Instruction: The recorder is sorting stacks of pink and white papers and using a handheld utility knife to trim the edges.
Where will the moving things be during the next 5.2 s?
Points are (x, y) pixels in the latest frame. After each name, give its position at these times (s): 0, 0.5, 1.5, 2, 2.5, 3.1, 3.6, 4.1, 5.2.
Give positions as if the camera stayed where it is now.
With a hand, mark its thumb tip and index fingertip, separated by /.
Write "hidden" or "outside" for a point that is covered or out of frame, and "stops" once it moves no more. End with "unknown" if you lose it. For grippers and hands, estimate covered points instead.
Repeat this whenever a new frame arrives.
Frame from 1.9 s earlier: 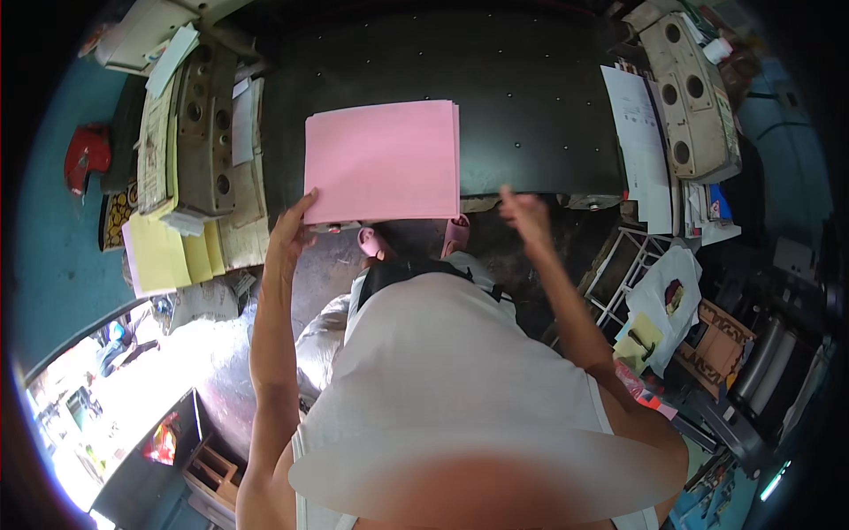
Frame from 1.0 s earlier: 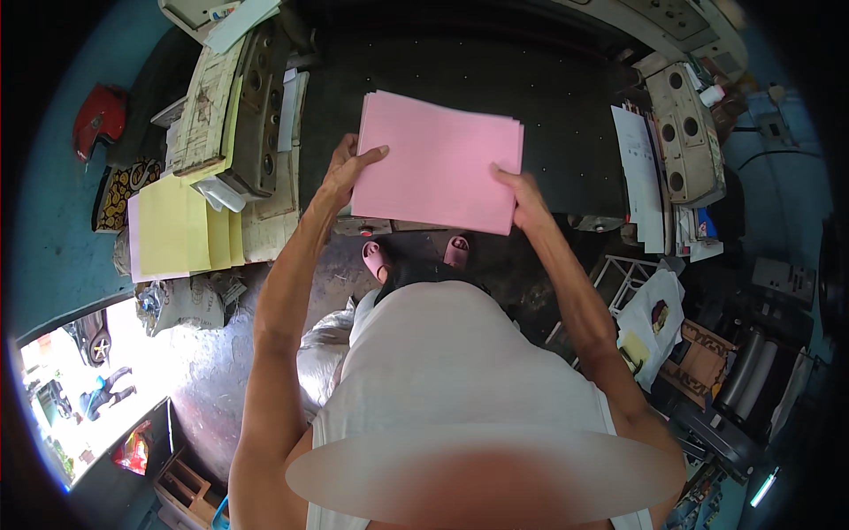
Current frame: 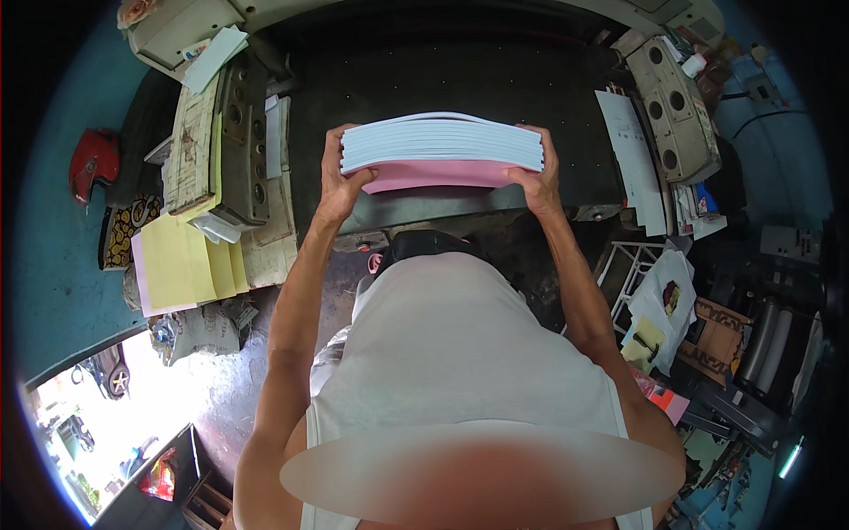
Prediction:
stack of pink-covered paper pads: (442, 151) (433, 159) (420, 144) (421, 157) (424, 160) (442, 152) (479, 170) (460, 153) (671, 442)
left hand: (372, 174)/(363, 132) (377, 187)/(360, 155) (368, 155)/(335, 123) (396, 178)/(338, 121) (397, 181)/(365, 144) (392, 183)/(382, 130) (426, 195)/(422, 172) (393, 168)/(395, 159) (690, 419)/(686, 409)
right hand: (507, 167)/(517, 137) (494, 179)/(511, 142) (468, 146)/(478, 105) (463, 171)/(478, 121) (454, 183)/(467, 133) (482, 180)/(502, 141) (517, 176)/(513, 144) (521, 182)/(532, 145) (658, 467)/(656, 460)

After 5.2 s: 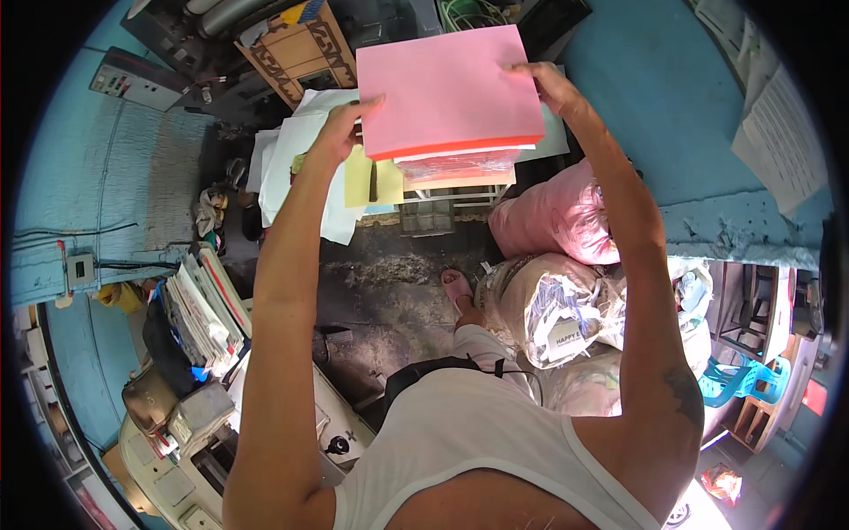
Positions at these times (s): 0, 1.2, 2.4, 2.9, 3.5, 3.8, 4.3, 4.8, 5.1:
yellow paper sheet: hidden hidden outside outside (326, 341) (339, 228) (349, 221) (356, 184) (366, 171)
utility knife: hidden hidden hidden (383, 525) (331, 277) (352, 179) (386, 160) (381, 123) (389, 142)
claw hammer: (373, 180) (373, 180) (373, 180) (373, 180) (373, 180) (373, 180) (373, 180) (350, 142) (351, 149)
left hand: (381, 99)/(381, 104) (359, 255)/(346, 246) outside (410, 527)/(404, 529) (341, 388)/(321, 407) (306, 279)/(323, 263) (344, 248)/(340, 250) (361, 210)/(360, 211) (370, 196)/(371, 198)
right hand: (509, 69)/(500, 72) (508, 92)/(529, 76) (281, 399)/(275, 395) outside/(395, 521) (337, 288)/(336, 288) (362, 190)/(368, 183) (379, 171)/(394, 169) (375, 130)/(387, 133) (385, 147)/(396, 148)

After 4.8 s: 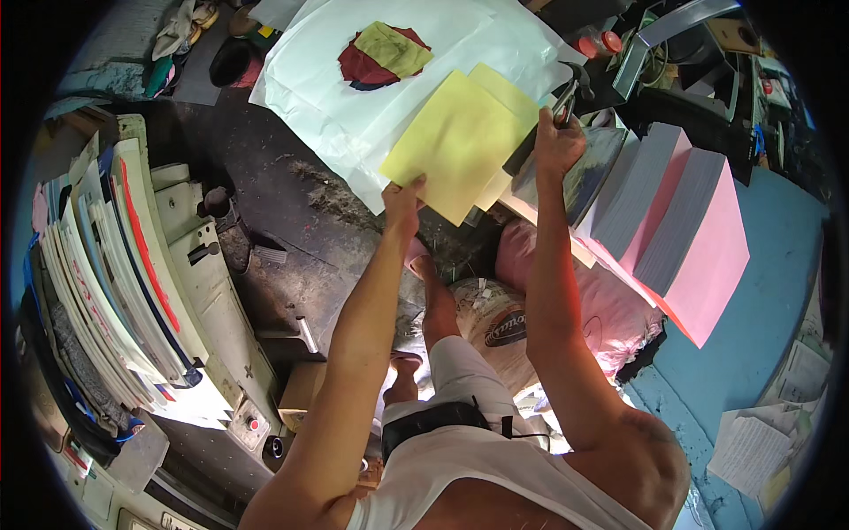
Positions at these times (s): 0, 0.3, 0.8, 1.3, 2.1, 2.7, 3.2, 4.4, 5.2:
yellow paper sheet: (454, 146) (475, 135) (470, 193) stops
utility knife: (558, 109) (533, 128) (411, 55) (394, 58) (432, 20) hidden (111, 67) outside outside
claw hammer: (541, 129) (527, 135) (413, 67) (385, 71) (381, 81) stops
red and yellow cloth rag: (385, 54) (385, 54) (385, 54) (385, 54) (385, 32) (100, 57) (92, 103) hidden hidden
left hand: (424, 176)/(420, 172) (447, 164)/(442, 161) (369, 317)/(358, 312) (394, 414)/(386, 406) (402, 423)/(397, 419) (398, 438)/(390, 434) (429, 451)/(419, 446) outside outside
right hand: (545, 109)/(549, 125) (525, 130)/(533, 140) (404, 62)/(423, 71) (379, 79)/(403, 77) (413, 18)/(405, 14) unknown

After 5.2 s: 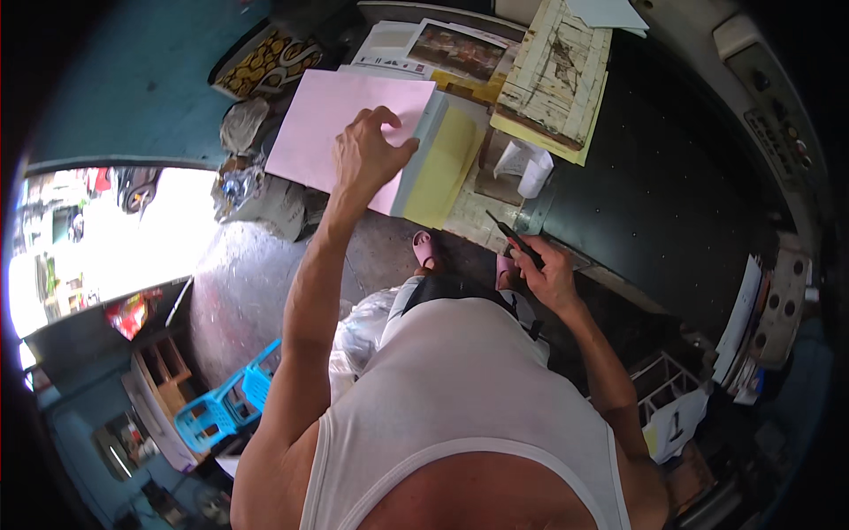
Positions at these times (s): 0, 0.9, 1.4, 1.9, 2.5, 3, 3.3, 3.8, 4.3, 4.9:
utility knife: (517, 241) (441, 191) (434, 213) (420, 220) (392, 219) (322, 193) (281, 178) (426, 185) (441, 226) (637, 353)
pale pink paper pad: (348, 136) (340, 135) (338, 135) (359, 133) (359, 133) (359, 133) (359, 133) (353, 133) (368, 166) (559, 317)
left hand: (412, 145)/(395, 129) (400, 132)/(390, 102) (403, 131)/(393, 100) (369, 173)/(390, 131) (354, 167)/(366, 128) (242, 159)/(238, 138) (231, 172)/(228, 153) (281, 163)/(284, 152) (289, 188)/(294, 189) (505, 297)/(504, 303)
right hand: (516, 254)/(516, 241) (459, 208)/(452, 209) (441, 222)/(436, 204) (434, 227)/(420, 213) (400, 236)/(396, 215) (322, 204)/(328, 187) (286, 190)/(289, 177) (404, 192)/(418, 197) (412, 232)/(423, 238) (621, 353)/(623, 356)

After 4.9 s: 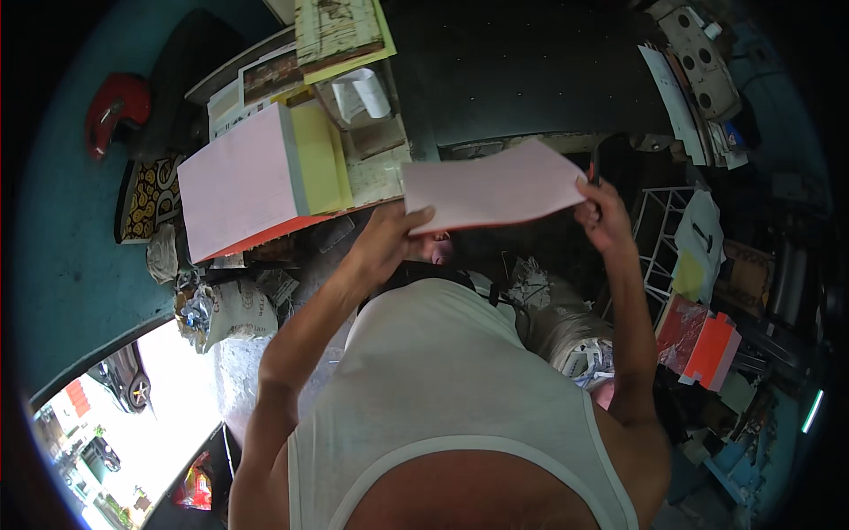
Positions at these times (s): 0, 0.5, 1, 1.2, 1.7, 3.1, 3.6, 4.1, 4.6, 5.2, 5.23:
utility knife: (594, 170) (587, 113) (521, 123) (433, 169) (400, 177) (377, 173) (376, 176) (380, 174) (375, 174) (364, 178) (363, 177)
pale pink paper pad: (494, 188) (517, 94) stops
left hand: (432, 207)/(439, 215) (447, 187)/(448, 184) (294, 161)/(267, 158) (294, 151)/(268, 144) (282, 149)/(263, 146) (271, 154)/(253, 136) (286, 156)/(266, 141) (273, 153)/(255, 144) (285, 161)/(269, 146) (285, 166)/(266, 153) (283, 166)/(265, 153)
right hand: (580, 181)/(586, 183) (576, 123)/(579, 123) (514, 135)/(518, 133) (420, 172)/(425, 166) (398, 192)/(400, 187) (379, 188)/(381, 180) (379, 191)/(380, 184) (380, 187)/(382, 181) (376, 188)/(379, 182) (365, 193)/(368, 187) (363, 192)/(367, 187)

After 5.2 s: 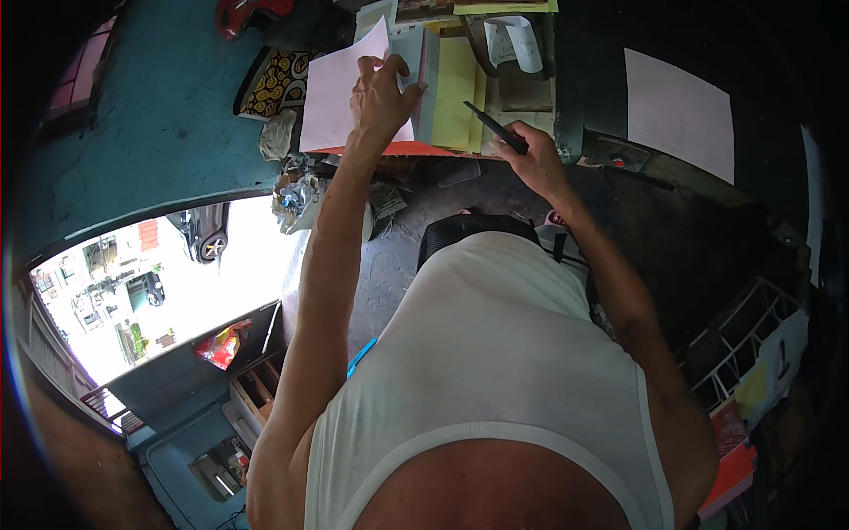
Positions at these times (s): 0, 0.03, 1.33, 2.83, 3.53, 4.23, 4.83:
utility knife: (499, 129) (498, 127) (446, 150) (461, 126) (585, 189) (748, 179) (735, 149)
pale pink paper pad: (353, 93) (353, 92) (371, 100) (367, 97) (418, 146) (658, 137) (678, 116)
left hand: (420, 89)/(403, 71) (418, 88)/(403, 70) (374, 133)/(372, 106) (314, 147)/(316, 142) (357, 213)/(363, 207) (606, 168)/(599, 160) (548, 206)/(549, 187)
right hand: (494, 143)/(501, 139) (493, 142)/(500, 139) (456, 158)/(447, 148) (441, 119)/(453, 119) (563, 199)/(564, 216) (723, 189)/(726, 173) (727, 153)/(735, 153)

